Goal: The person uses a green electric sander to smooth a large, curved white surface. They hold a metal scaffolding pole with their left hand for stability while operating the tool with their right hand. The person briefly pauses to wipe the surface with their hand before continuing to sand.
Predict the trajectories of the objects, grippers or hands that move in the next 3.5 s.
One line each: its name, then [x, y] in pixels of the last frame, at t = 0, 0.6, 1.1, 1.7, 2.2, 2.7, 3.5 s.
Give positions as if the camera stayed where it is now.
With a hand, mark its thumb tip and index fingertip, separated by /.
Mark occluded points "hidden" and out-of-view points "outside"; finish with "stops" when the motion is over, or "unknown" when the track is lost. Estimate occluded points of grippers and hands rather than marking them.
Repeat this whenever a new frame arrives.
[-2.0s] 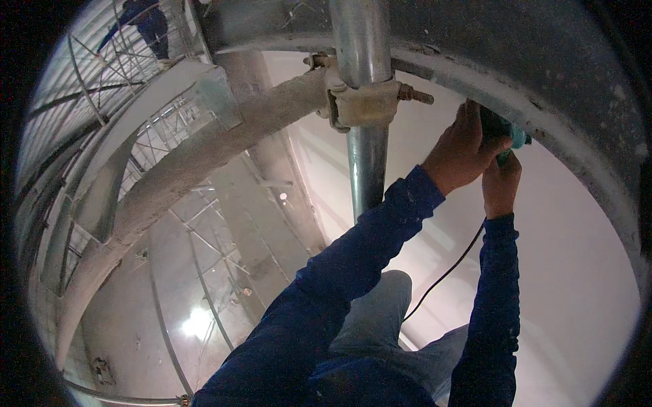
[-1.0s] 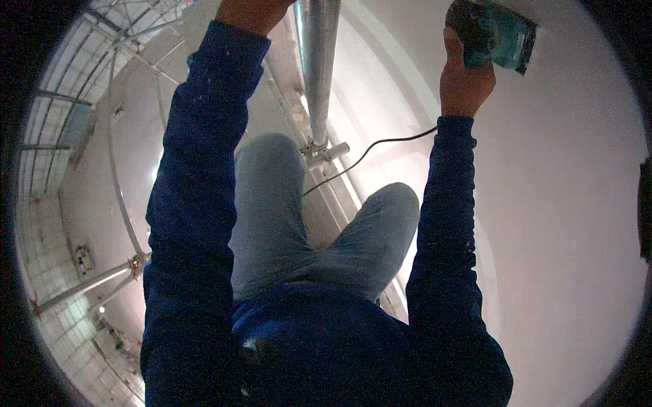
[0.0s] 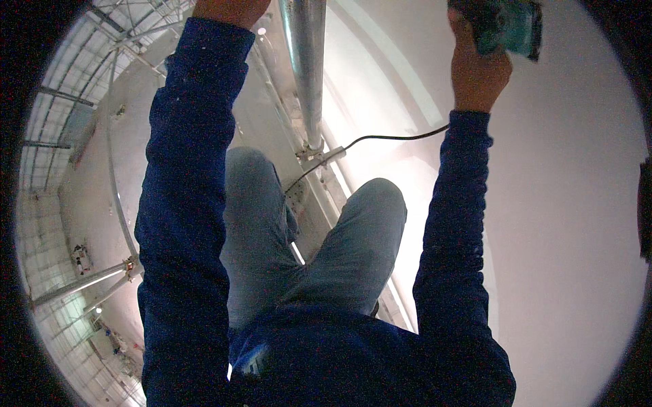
green corded electric sander: [501, 25] [503, 27] [471, 4] [418, 70] [399, 114] [454, 26] [418, 64]
left hand: outside [470, 60]/[447, 11] [479, 27]/outside [417, 86]/[391, 70] [394, 133]/[386, 118] [460, 39]/[431, 16] [416, 77]/[401, 65]
right hand: [446, 19]/[468, 24] [465, 31]/[475, 35] [436, 25]/[445, 21] [391, 96]/[403, 92] [374, 136]/[389, 128] [423, 55]/[437, 50] [388, 87]/[407, 83]

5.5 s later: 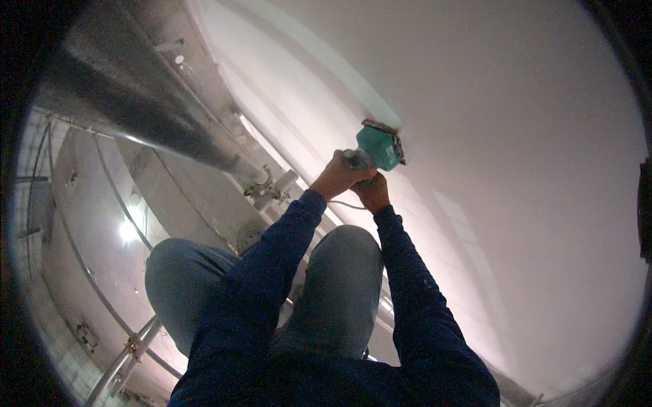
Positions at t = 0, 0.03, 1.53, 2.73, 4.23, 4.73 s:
green corded electric sander: [377, 149] [374, 152] [462, 132] [405, 139] [322, 77] [321, 120]
left hand: [373, 174]/[346, 155] [373, 178]/[347, 159] [469, 172]/[421, 126] [411, 179]/[368, 142] [149, 168]/[136, 105] unknown
right hand: [344, 182]/[353, 168] [345, 185]/[354, 172] [412, 182]/[435, 160] [370, 186]/[379, 170] [290, 115]/[300, 106] [304, 151]/[314, 145]

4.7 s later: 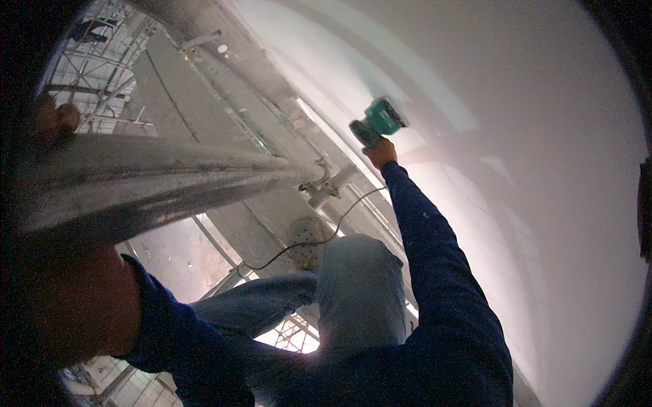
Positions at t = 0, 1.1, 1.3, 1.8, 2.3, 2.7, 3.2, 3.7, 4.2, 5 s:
green corded electric sander: [378, 121] [427, 85] [436, 85] [356, 40] [354, 34] [332, 25] [320, 48] [332, 36] [331, 17] [416, 104]
left hand: [45, 180]/[45, 122] [91, 202]/[63, 130] unknown
right hand: [361, 150]/[371, 143] [377, 128]/[390, 116] [359, 142]/[378, 133] [210, 143]/[236, 108] [200, 145]/[236, 97] [160, 172]/[202, 115] [145, 195]/[186, 113] [150, 177]/[195, 106] [156, 156]/[199, 90] [372, 153]/[384, 136]

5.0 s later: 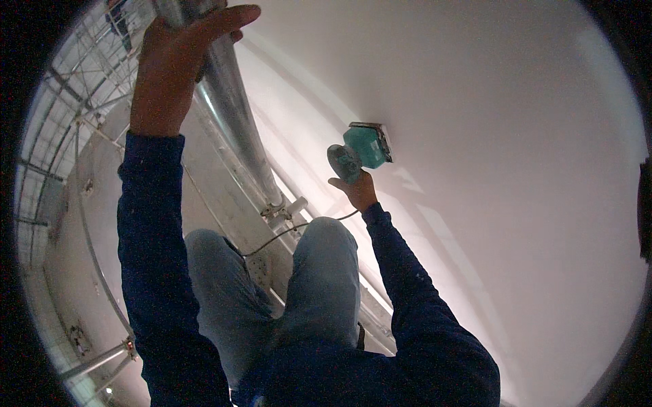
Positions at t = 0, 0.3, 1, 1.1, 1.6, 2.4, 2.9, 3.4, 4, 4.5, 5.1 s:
green corded electric sander: [361, 150] [375, 157] [404, 111] [406, 118] [389, 137] outside [413, 3] outside outside outside [321, 69]
left hand: [223, 18]/[236, 15] [229, 42]/[235, 35] [248, 120]/[234, 114] [252, 123]/[237, 116] [280, 58]/[264, 39] [207, 18]/[196, 13] [208, 19]/[198, 2] [211, 21]/[199, 13] [220, 24]/[206, 16] [214, 18]/[203, 8] [229, 24]/[213, 16]
right hand: [325, 185]/[335, 174] [341, 183]/[350, 174] [346, 135]/[360, 141] [349, 141]/[362, 147] [347, 164]/[359, 158] outside/[433, 0] [326, 25]/[355, 33] outside outside outside [279, 96]/[296, 95]

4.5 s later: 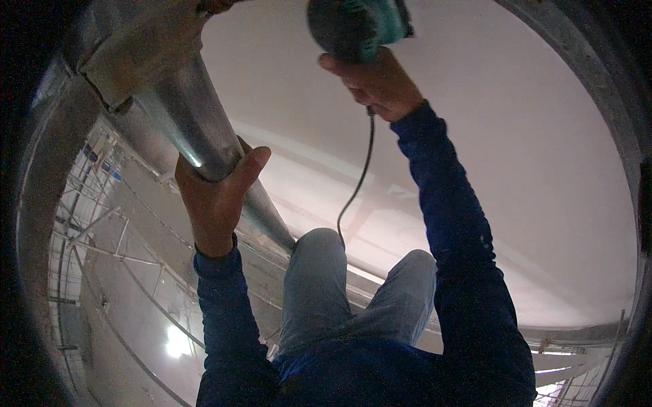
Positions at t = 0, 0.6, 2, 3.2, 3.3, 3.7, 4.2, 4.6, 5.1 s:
green corded electric sander: [360, 24] [317, 137] [335, 137] [354, 148] [365, 128] [392, 137] [353, 188] [360, 161] [329, 159]
left hand: [260, 150]/[239, 142] [280, 152]/[252, 146] [272, 161]/[247, 137] [266, 173]/[235, 140] [268, 174]/[236, 140] [276, 174]/[241, 156] [255, 176]/[245, 156] [229, 178]/[217, 155] [231, 152]/[260, 151]
right hand: [322, 65]/[338, 70] [298, 175]/[307, 167] [314, 177]/[322, 164] [333, 192]/[342, 181] [340, 177]/[350, 166] [364, 187]/[369, 171] [339, 223]/[345, 212] [341, 207]/[348, 193] [302, 210]/[310, 189]

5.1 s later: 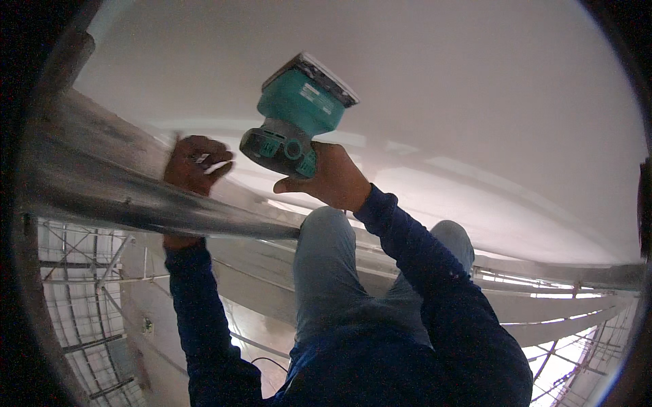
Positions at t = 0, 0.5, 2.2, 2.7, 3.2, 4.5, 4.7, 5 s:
green corded electric sander: [296, 116] [300, 122] [268, 135] [251, 147] [251, 158] [227, 174] [220, 175] [214, 172]
left hand: [168, 149]/[207, 135] [238, 140]/[253, 140] [225, 168]/[245, 156] [215, 181]/[244, 169] [221, 176]/[248, 168] [203, 165]/[213, 170] [197, 158]/[206, 166] [193, 151]/[201, 160]
right hand: [276, 190]/[285, 159] [279, 185]/[300, 161] [270, 199]/[287, 162] [250, 198]/[270, 175] [237, 189]/[251, 178] [466, 189]/[446, 186] [452, 187]/[435, 175] [463, 190]/[444, 188]

